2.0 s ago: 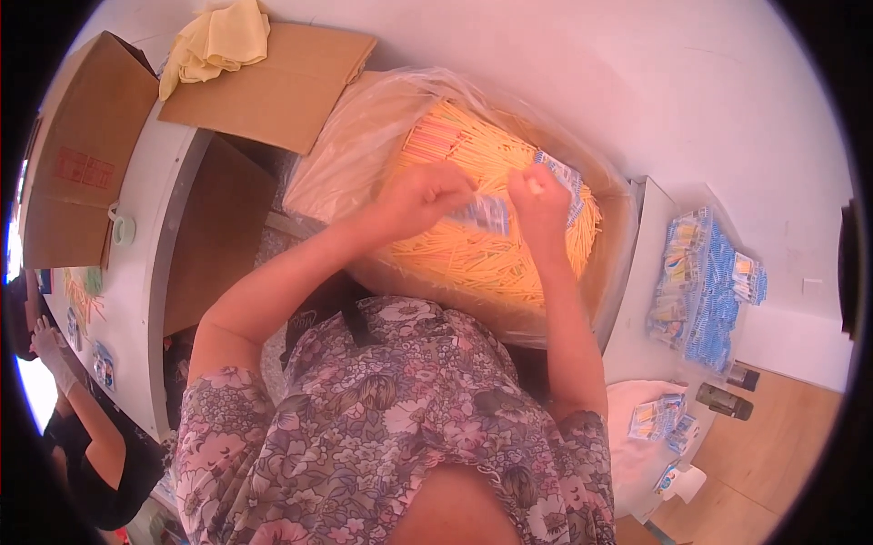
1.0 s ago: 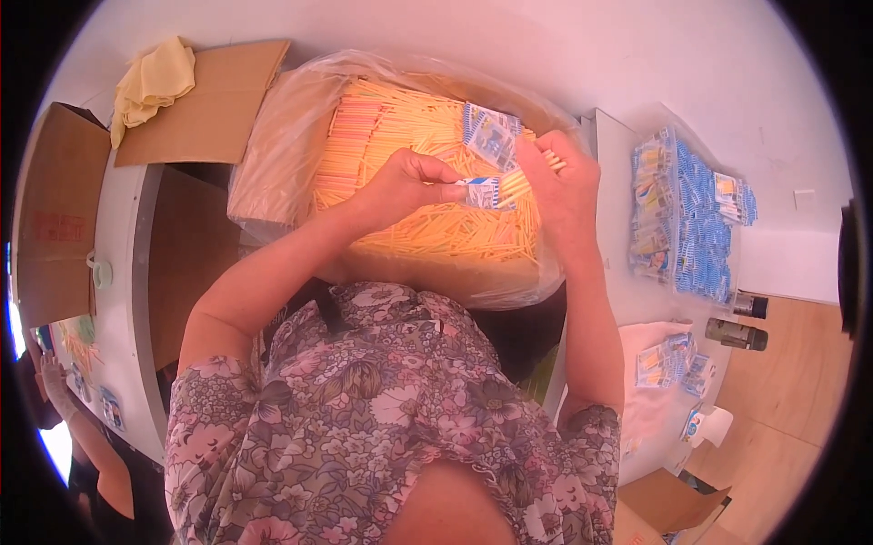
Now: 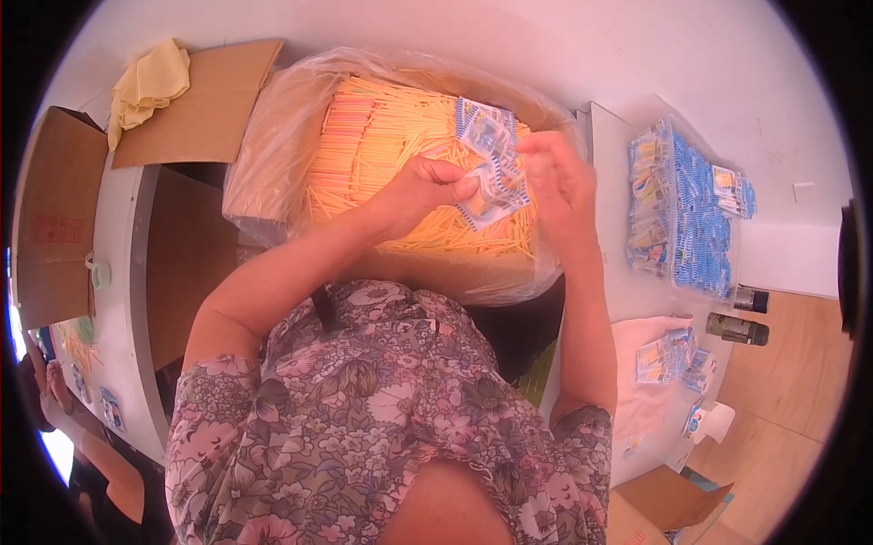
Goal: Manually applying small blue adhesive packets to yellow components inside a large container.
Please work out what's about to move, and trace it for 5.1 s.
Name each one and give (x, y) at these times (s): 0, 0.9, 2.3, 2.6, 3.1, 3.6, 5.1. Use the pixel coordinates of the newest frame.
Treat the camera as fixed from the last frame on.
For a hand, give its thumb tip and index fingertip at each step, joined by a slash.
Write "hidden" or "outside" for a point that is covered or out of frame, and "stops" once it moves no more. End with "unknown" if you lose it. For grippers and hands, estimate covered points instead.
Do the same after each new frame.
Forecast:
blue and white plastic packet: (494, 193) (675, 353) hidden hidden hidden hidden hidden
blue and white plastic packet: hidden (496, 140) (426, 137) (425, 135) (425, 136) (419, 140) (399, 167)
bundle of yellow sticks: (494, 196) (675, 356) hidden hidden hidden hidden hidden
bundle of yellow, pink and green sticks: hidden hidden hidden (497, 166) (513, 160) (511, 130) (480, 200)
left hand: (475, 188)/(484, 192) (481, 127)/(490, 122) (408, 133)/(415, 135) (408, 131)/(415, 135) (406, 135)/(417, 138) (400, 137)/(411, 140) (382, 162)/(388, 170)
right hand: (519, 162)/(520, 155) (673, 357)/(688, 357) (467, 184)/(480, 178) (493, 178)/(503, 180) (506, 150)/(497, 154) (507, 112)/(500, 116) (488, 214)/(480, 207)

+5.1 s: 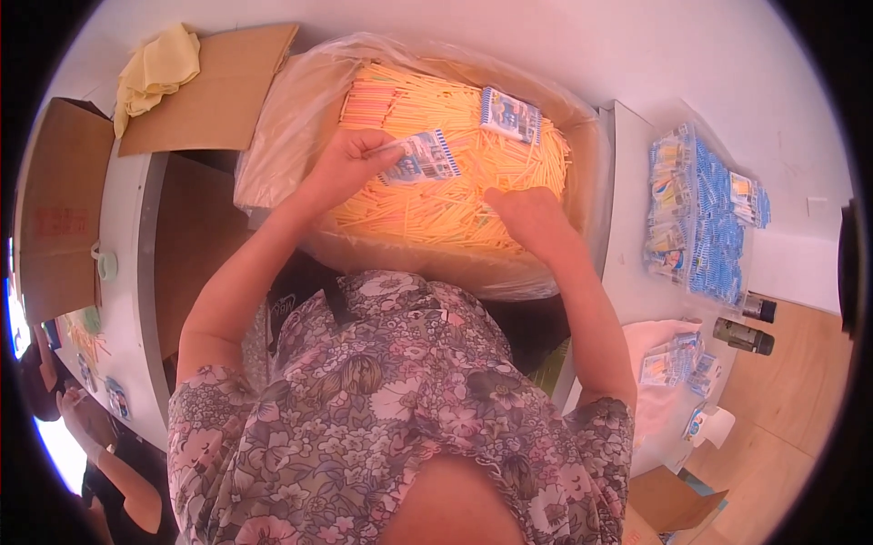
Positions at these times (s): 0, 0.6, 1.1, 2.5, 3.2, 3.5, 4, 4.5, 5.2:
blue and white plastic packet: (419, 158) (413, 141) (414, 141) (474, 192) (514, 267) (515, 267) (498, 209) (493, 207) (486, 197)
bundle of yellow, pink and green sticks: (499, 195) (500, 160) (509, 162) (555, 188) (519, 210) (532, 205) (556, 237) (539, 252) (551, 240)
left hand: (402, 152)/(407, 160) (391, 143)/(403, 141) (393, 142)/(404, 142) (455, 184)/(462, 187) (503, 245)/(505, 241) (504, 246)/(507, 239) (489, 199)/(497, 205) (494, 196)/(495, 205) (476, 188)/(479, 189)
right hand: (507, 209)/(499, 202) (493, 175)/(505, 170) (502, 166)/(518, 173) (563, 172)/(552, 204) (526, 196)/(522, 175) (512, 188)/(517, 197) (542, 213)/(551, 219) (523, 228)/(531, 233) (534, 215)/(544, 223)

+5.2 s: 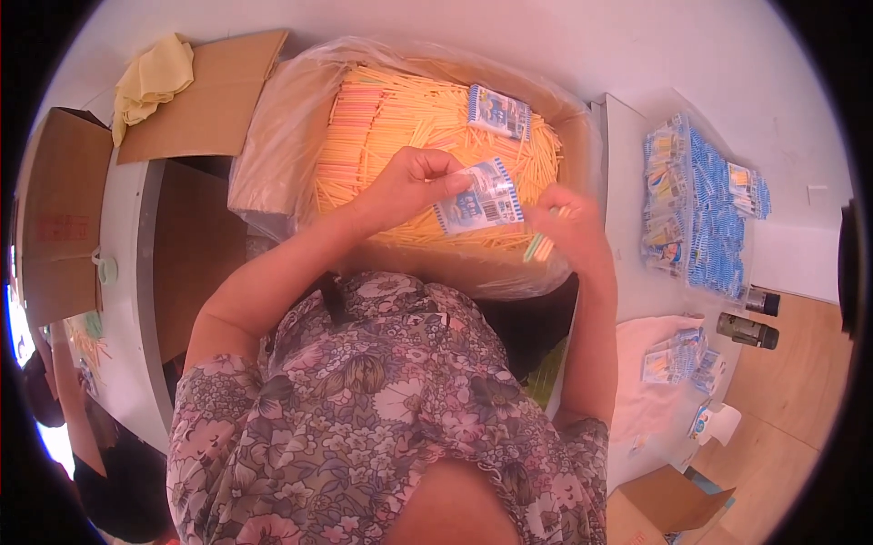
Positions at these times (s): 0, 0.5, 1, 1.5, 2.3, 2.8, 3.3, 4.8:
blue and white plastic packet: (479, 196) (498, 212) (497, 198) (503, 203) (696, 387) (682, 357) hidden hidden
blue and white plastic packet: hidden hidden hidden hidden hidden (492, 116) (492, 115) (392, 105)
bundle of yellow, pink and green sticks: (546, 238) (546, 214) (539, 197) (513, 202) (694, 390) hidden hidden hidden
left hand: (468, 188)/(471, 188) (472, 207)/(476, 203) (470, 199)/(474, 195) (480, 198)/(487, 197) (469, 110)/(480, 97) (482, 106)/(483, 97) (481, 96)/(483, 95) (369, 104)/(378, 109)
right hand: (527, 214)/(538, 221) (536, 168)/(543, 186) (538, 154)/(545, 171) (517, 161)/(529, 174) (680, 391)/(691, 385) (672, 375)/(688, 378) (655, 314)/(665, 311) (456, 153)/(448, 146)

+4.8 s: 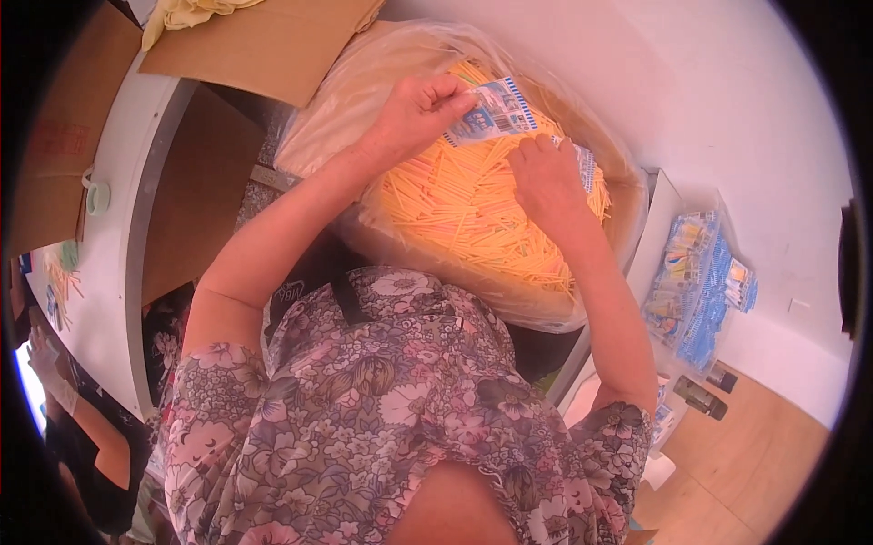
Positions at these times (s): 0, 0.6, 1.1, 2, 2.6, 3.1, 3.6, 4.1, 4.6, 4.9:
blue and white plastic packet: (491, 112) (491, 118) (490, 119) (522, 193) (534, 228) (524, 269) (520, 276) (532, 248) (544, 314) (539, 314)
bundle of yellow sticks: hidden hidden hidden (559, 180) (558, 174) (550, 223) (553, 242) (583, 258) (568, 263) (563, 265)
left hand: (470, 101)/(473, 108) (472, 108)/(476, 111) (470, 110)/(475, 112) (511, 180)/(511, 185) (528, 209)/(530, 215) (524, 250)/(524, 249) (521, 254)/(520, 252) (531, 233)/(531, 241) (544, 292)/(549, 290) (543, 289)/(547, 289)
right hand: (521, 175)/(516, 166) (516, 186)/(511, 176) (539, 195)/(536, 187) (549, 177)/(539, 186) (570, 160)/(548, 155) (540, 220)/(547, 197) (560, 221)/(561, 229) (570, 241)/(566, 250) (561, 268)/(569, 261) (567, 281)/(575, 274)

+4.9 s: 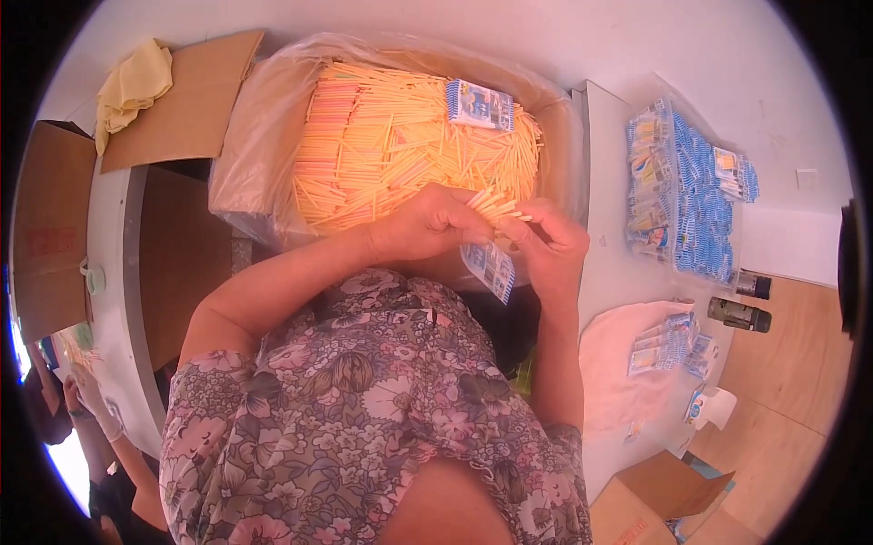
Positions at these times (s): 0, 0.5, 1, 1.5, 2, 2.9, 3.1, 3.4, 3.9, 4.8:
blue and white plastic packet: (490, 268) (470, 278) (476, 264) (462, 255) (474, 197) (462, 181) (466, 186) (484, 207) (481, 206) (550, 221)
bundle of yellow sticks: (495, 207) (476, 225) (480, 196) (512, 185) (540, 223) (507, 212) (542, 218) (532, 202) (525, 191) (537, 219)
left hand: (483, 240)/(489, 239) (462, 257)/(463, 254) (464, 238)/(468, 237) (444, 239)/(452, 240) (456, 180)/(459, 187) (453, 186)/(458, 182) (449, 191)/(457, 184) (458, 205)/(470, 198) (458, 208)/(470, 199) (524, 212)/(524, 221)
right hand: (505, 222)/(512, 212) (517, 172)/(509, 170) (453, 191)/(464, 197) (491, 183)/(497, 188) (533, 184)/(536, 196) (500, 205)/(508, 210) (523, 181)/(528, 193) (523, 164)/(527, 176) (514, 157)/(520, 174) (576, 219)/(572, 197)

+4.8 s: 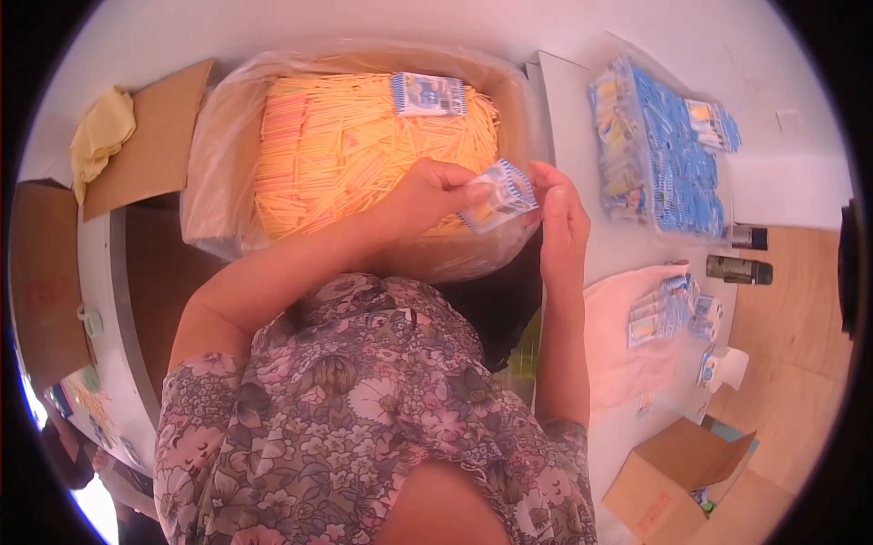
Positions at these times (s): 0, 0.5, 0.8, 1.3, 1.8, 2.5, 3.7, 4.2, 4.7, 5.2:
blue and white plastic packet: (498, 195) (675, 305) (673, 305) (672, 287) (672, 287) (672, 287) hidden hidden hidden hidden
blue and white plastic packet: hidden (433, 88) (433, 88) (426, 88) (425, 85) (424, 164) (328, 200) (308, 194) (315, 152) (338, 196)
stack of empty blue and white packets: (428, 94) (428, 94) (428, 94) (428, 94) (427, 90) (428, 170) (409, 182) (409, 182) (409, 182) hidden
bundle of yellow sticks: (498, 198) (667, 308) (671, 310) hidden hidden hidden hidden hidden hidden hidden
bundle of yellow sticks: hidden hidden hidden hidden hidden hidden hidden (337, 121) (329, 108) (349, 148)
left hand: (484, 193)/(487, 202) (390, 104)/(400, 90) (401, 99)/(399, 73) (414, 112)/(414, 76) (411, 110)/(413, 68) (423, 168)/(420, 138) (333, 206)/(330, 206) (321, 201)/(320, 199) (337, 159)/(342, 153) (354, 192)/(354, 190)
right hand: (537, 190)/(531, 168) (648, 316)/(658, 308) (662, 323)/(679, 322) (644, 292)/(651, 283) (623, 287)/(626, 279) (593, 276)/(594, 268) (343, 123)/(347, 120) (346, 121)/(349, 121) (319, 120)/(327, 123) (322, 158)/(331, 149)

